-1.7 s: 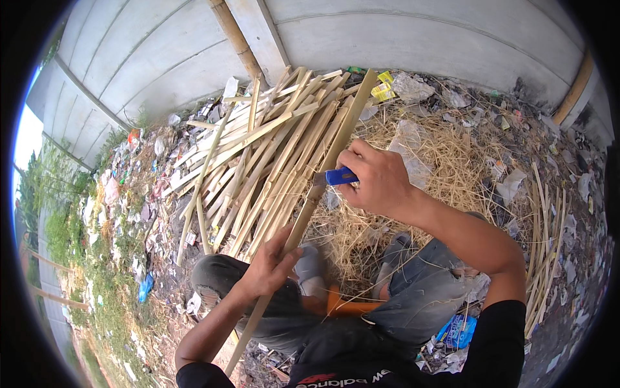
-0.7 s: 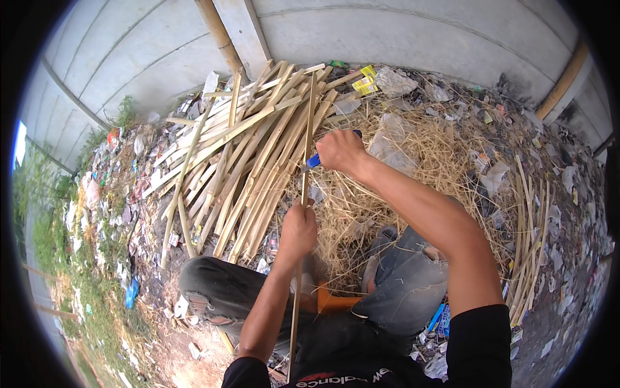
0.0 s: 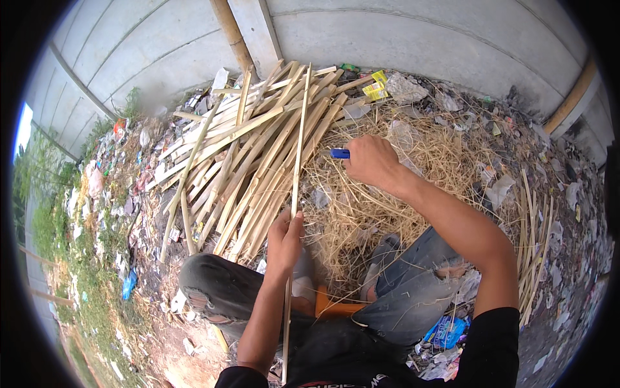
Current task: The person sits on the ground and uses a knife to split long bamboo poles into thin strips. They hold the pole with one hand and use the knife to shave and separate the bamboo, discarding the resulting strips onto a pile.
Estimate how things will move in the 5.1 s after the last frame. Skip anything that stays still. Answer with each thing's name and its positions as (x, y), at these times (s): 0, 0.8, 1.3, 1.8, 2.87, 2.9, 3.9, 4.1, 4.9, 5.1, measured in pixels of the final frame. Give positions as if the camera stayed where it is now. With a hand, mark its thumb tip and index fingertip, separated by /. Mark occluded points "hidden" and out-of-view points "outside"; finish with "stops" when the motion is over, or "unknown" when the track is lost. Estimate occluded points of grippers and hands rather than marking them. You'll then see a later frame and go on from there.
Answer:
long bamboo strip: (294, 206) (337, 245) (291, 206) (298, 187) (309, 235) (308, 234) (345, 236) (320, 218) (316, 210) (315, 216)
blue utility knife: (342, 154) (397, 80) (363, 122) (317, 157) (420, 102) (414, 102) (378, 100) (365, 138) (340, 162) (333, 161)
left hand: (299, 214)/(304, 216) (325, 257)/(324, 244) (298, 220)/(292, 212) (306, 199)/(306, 198) (300, 273)/(312, 261) (299, 268)/(311, 256) (335, 254)/(349, 257) (317, 231)/(332, 238) (314, 225)/(327, 230) (314, 232)/(318, 253)
right hand: (354, 159)/(359, 160) (404, 92)/(405, 93) (369, 130)/(375, 131) (332, 153)/(336, 157) (417, 111)/(423, 112) (409, 111)/(416, 112) (387, 109)/(391, 113) (377, 143)/(381, 145) (357, 166)/(360, 166) (348, 163)/(352, 165)

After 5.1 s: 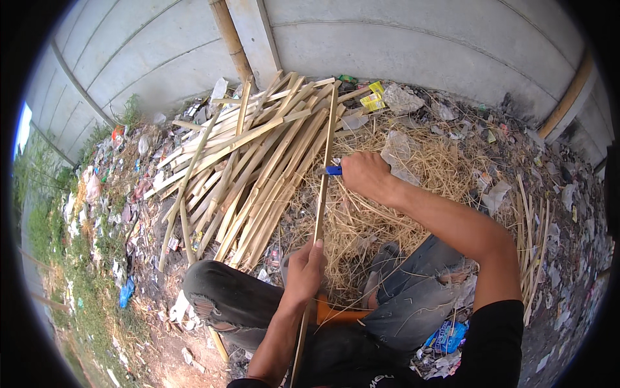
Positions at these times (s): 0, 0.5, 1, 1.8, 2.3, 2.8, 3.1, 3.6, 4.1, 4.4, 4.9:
long bamboo strip: (319, 225) (321, 233) (343, 252) (332, 234) (322, 217) (321, 221) (381, 245) (345, 238) (355, 228) (345, 223) (345, 228)
blue utility knife: (335, 171) (341, 171) (426, 118) (373, 141) (357, 212) (342, 204) (425, 112) (377, 162) (380, 180) (362, 212) (368, 187)
left hand: (318, 241)/(322, 260) (318, 250)/(326, 270) (328, 300)/(335, 289) (334, 255)/(332, 235) (308, 220)/(325, 209) (315, 226)/(325, 217) (358, 265)/(374, 257) (335, 245)/(348, 238) (352, 256)/(358, 241) (345, 245)/(349, 229) (345, 256)/(352, 248)
right hand: (350, 173)/(354, 175) (355, 172)/(361, 175) (417, 123)/(425, 130) (348, 149)/(364, 162) (353, 216)/(363, 211) (350, 198)/(355, 197) (428, 120)/(433, 126) (357, 163)/(369, 178) (361, 181)/(373, 190) (353, 218)/(369, 214) (362, 190)/(375, 192)

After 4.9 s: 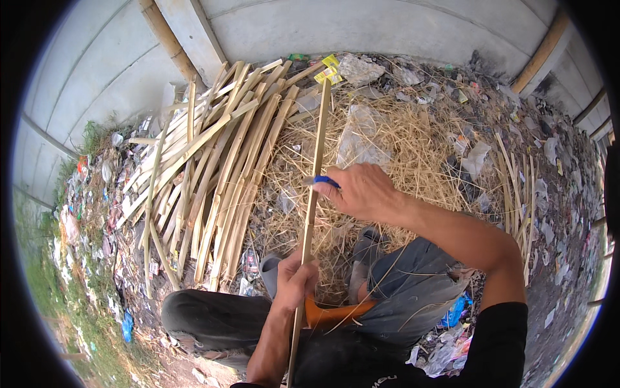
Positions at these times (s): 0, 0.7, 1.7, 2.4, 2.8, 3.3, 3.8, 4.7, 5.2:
long bamboo strip: (309, 231) (303, 226) (290, 228) (319, 239) (307, 232) (303, 227) (310, 238) (322, 239) (328, 241)
blue utility knife: (325, 181) (342, 181) (319, 212) (364, 107) (439, 105) (335, 184) (347, 125) (368, 109) (392, 92)
left hand: (315, 262)/(321, 250) (309, 257)/(306, 241) (299, 257)/(288, 242) (320, 273)/(304, 254) (314, 267)/(303, 249) (309, 263)/(301, 248) (314, 272)/(297, 255) (322, 274)/(319, 257) (327, 277)/(320, 259)
right hand: (318, 187)/(336, 184) (334, 190)/(351, 189) (315, 217)/(335, 212) (357, 109)/(373, 123) (432, 99)/(441, 118) (329, 194)/(349, 190) (338, 130)/(359, 142) (371, 105)/(379, 122) (384, 87)/(398, 109)

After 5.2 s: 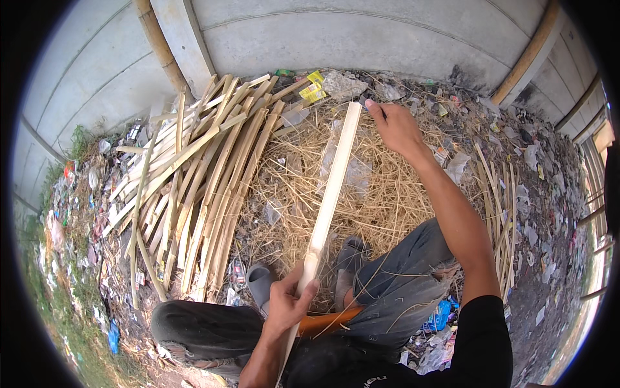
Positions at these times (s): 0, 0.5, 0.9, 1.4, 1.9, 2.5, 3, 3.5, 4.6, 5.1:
long bamboo strip: (316, 247) (317, 248) (319, 247) (308, 240) (321, 247) (283, 236) (285, 238) (293, 243) (322, 256) (317, 258)
blue utility knife: (376, 108) (377, 117) (373, 123) (390, 137) (373, 125) (315, 186) (301, 219) (320, 164) (378, 126) (374, 126)
left hand: (315, 281)/(308, 264) (315, 284)/(310, 267) (315, 288)/(313, 272) (310, 270)/(300, 252) (318, 278)/(300, 260) (286, 262)/(286, 245) (288, 262)/(290, 248) (297, 271)/(295, 254) unknown
right hand: (368, 102)/(381, 124) (368, 112)/(388, 137) (369, 117)/(393, 143) (376, 110)/(378, 138) (359, 134)/(375, 140) (310, 193)/(334, 198) (296, 231)/(319, 225) (314, 167)/(335, 173) (358, 127)/(376, 143) (354, 126)/(370, 142)

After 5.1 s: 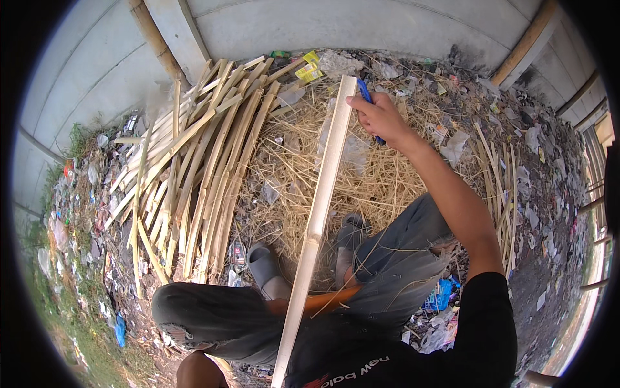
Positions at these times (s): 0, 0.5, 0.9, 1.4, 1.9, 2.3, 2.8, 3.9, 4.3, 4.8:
long bamboo strip: (314, 233) (307, 230) (300, 230) (295, 229) (281, 222) (274, 228) (273, 226) (284, 215) (280, 219) (266, 219)
blue utility knife: (368, 99) (355, 108) (337, 111) (322, 143) (297, 174) (288, 199) (291, 214) (295, 205) (296, 202) (303, 165)
right hand: (348, 100)/(364, 115) (335, 114)/(346, 131) (337, 115)/(335, 116) (323, 131)/(337, 142) (295, 161)/(309, 168) (287, 194)/(302, 194) (279, 221)/(304, 217) (290, 216)/(325, 217) (279, 213)/(314, 211) (295, 173)/(313, 176)

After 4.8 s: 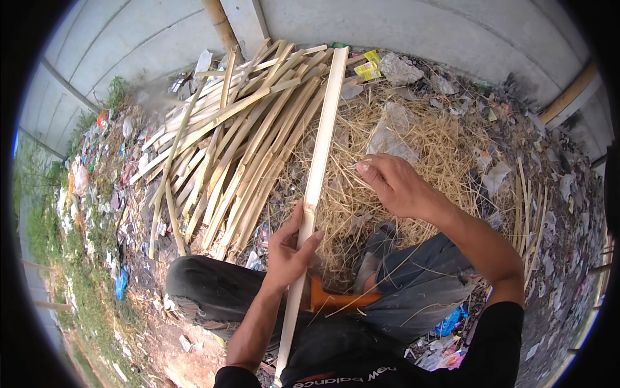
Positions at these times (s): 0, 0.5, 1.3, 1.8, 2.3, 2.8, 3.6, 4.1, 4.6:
long bamboo strip: (309, 211) (317, 220) (339, 227) (314, 215) (322, 218) (313, 217) (327, 221) (350, 230) (327, 217)
blue utility knife: (364, 167) (348, 159) (419, 92) (360, 175) (358, 149) (332, 214) (374, 125) (480, 91) (382, 131)
left hand: (317, 233)/(301, 201) (319, 242)/(315, 210) (333, 261)/(333, 232) (325, 242)/(305, 209) (328, 242)/(309, 209) (322, 240)/(301, 207) (326, 254)/(310, 218) (339, 274)/(331, 240) (326, 256)/(312, 222)
right hand: (356, 173)/(370, 179) (338, 176)/(358, 180) (414, 88)/(419, 111) (357, 179)/(370, 181) (348, 163)/(363, 166) (325, 222)/(341, 214) (362, 134)/(375, 142) (471, 81)/(467, 92) (372, 139)/(390, 146)

